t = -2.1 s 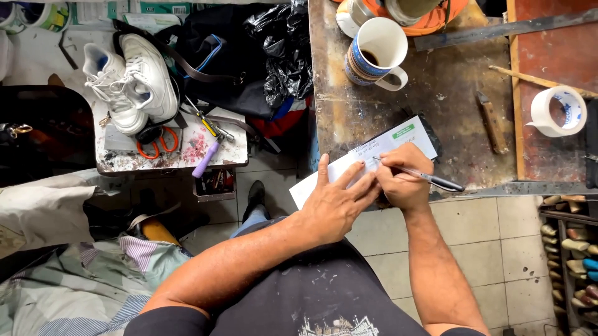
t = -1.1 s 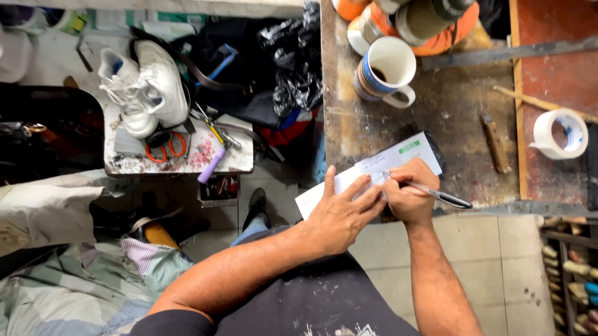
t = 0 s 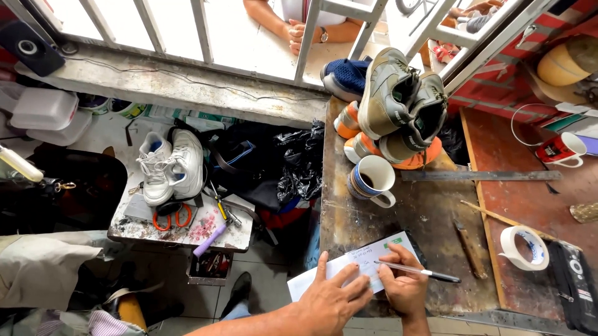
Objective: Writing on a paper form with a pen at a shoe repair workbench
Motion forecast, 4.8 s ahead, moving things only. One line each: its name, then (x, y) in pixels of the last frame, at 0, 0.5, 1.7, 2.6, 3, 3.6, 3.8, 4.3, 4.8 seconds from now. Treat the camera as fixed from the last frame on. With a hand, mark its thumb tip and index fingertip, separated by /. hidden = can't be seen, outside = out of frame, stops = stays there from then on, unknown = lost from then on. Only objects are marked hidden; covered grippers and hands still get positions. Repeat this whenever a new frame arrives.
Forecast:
clear ballpoint pen with black cap: (417, 272) (421, 282) (419, 282) (421, 282) (433, 281) (422, 280) (429, 277) stops
left hand: (352, 322)/(370, 291) (336, 326)/(370, 293) stops
right hand: (381, 266)/(389, 245) (381, 265)/(387, 266) (383, 264)/(386, 269) (387, 264)/(389, 269) (392, 260)/(397, 265) (386, 264)/(390, 267) (390, 262)/(395, 265) stops

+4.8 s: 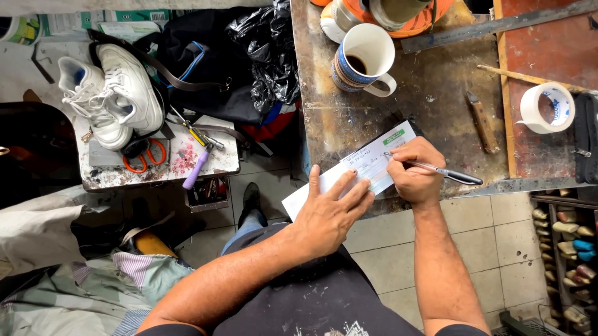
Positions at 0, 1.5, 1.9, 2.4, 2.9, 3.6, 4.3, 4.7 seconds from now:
clear ballpoint pen with black cap: (434, 169) (418, 185) (419, 186) (423, 185) (424, 179) (422, 183) (424, 182) (436, 174)
right hand: (392, 156)/(396, 160) (377, 172)/(383, 176) (378, 173)/(383, 178) (382, 170)/(387, 174) (381, 167)/(387, 171) (380, 169)/(386, 174) (384, 167)/(389, 172) (391, 161)/(400, 167)

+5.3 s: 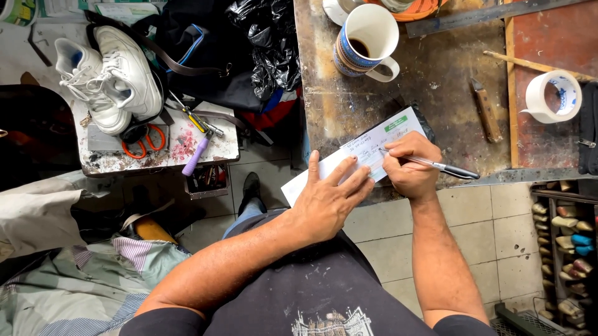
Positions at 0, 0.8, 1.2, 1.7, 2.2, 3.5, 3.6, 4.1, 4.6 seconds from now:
left hand: (334, 211)/(367, 183) (335, 212)/(368, 183) (343, 224)/(371, 183) (343, 214)/(372, 186) (336, 220)/(368, 185) (335, 214)/(368, 185) stops
right hand: (386, 151)/(393, 155) (390, 150)/(396, 155) (390, 152)/(393, 158) (395, 153)/(397, 161) (390, 152)/(398, 158) (399, 150)/(404, 155) stops

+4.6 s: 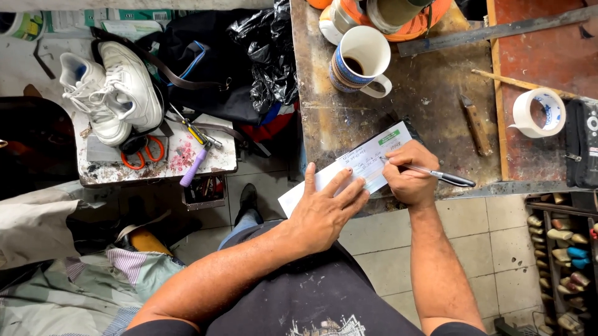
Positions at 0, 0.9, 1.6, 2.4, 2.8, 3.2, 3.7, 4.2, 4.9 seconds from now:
clear ballpoint pen with black cap: (428, 172) (429, 172) (430, 171) (451, 174) (413, 190) (415, 190) (416, 189) (419, 189) (428, 179)
right hand: (388, 159)/(393, 164) (391, 158)/(397, 165) (391, 158)/(396, 164) (406, 161)/(416, 167) (373, 177)/(379, 182) (377, 176)/(382, 181) (377, 177)/(382, 181) (381, 174)/(385, 179) (387, 167)/(394, 173)

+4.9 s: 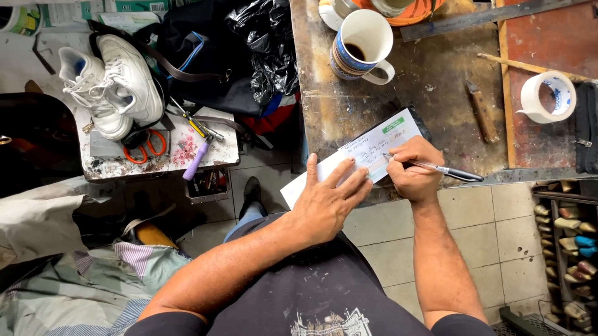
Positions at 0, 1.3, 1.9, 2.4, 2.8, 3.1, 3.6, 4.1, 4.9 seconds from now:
clear ballpoint pen with black cap: (433, 167) (446, 160) (442, 163) (444, 160) (472, 160) (462, 165) (460, 167) (464, 166) (463, 161)
left hand: (335, 214)/(367, 184) (333, 213)/(366, 185) (334, 216)/(366, 184) (335, 218)/(365, 185) (343, 209)/(370, 182) (368, 198)/(381, 179) stops
right hand: (391, 156)/(397, 161) (397, 151)/(408, 155) (401, 150)/(408, 155) (404, 147)/(410, 152) (426, 150)/(438, 152) (419, 153)/(428, 159) (416, 152)/(425, 158) (418, 151)/(428, 158) (423, 150)/(431, 155)

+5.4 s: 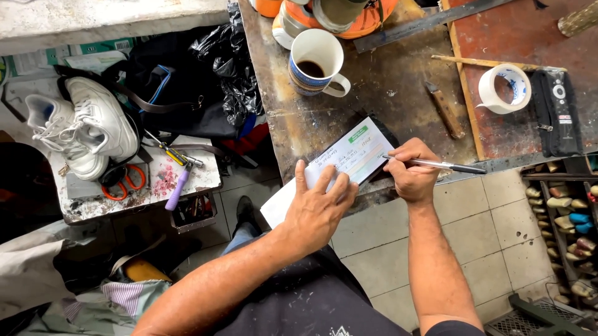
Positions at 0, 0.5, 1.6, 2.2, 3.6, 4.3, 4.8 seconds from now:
clear ballpoint pen with black cap: (434, 164) (406, 186) (399, 178) (400, 182) (405, 180) (409, 177) (411, 176)
left hand: (335, 211)/(352, 189) (328, 221)/(343, 192) (327, 218)/(343, 192) (319, 221)/(345, 193) stops
right hand: (390, 155)/(402, 160) (363, 178)/(371, 181) (361, 172)/(362, 175) (356, 176)/(363, 178) (364, 171)/(369, 175) (367, 168)/(375, 172) (371, 167)/(378, 171)

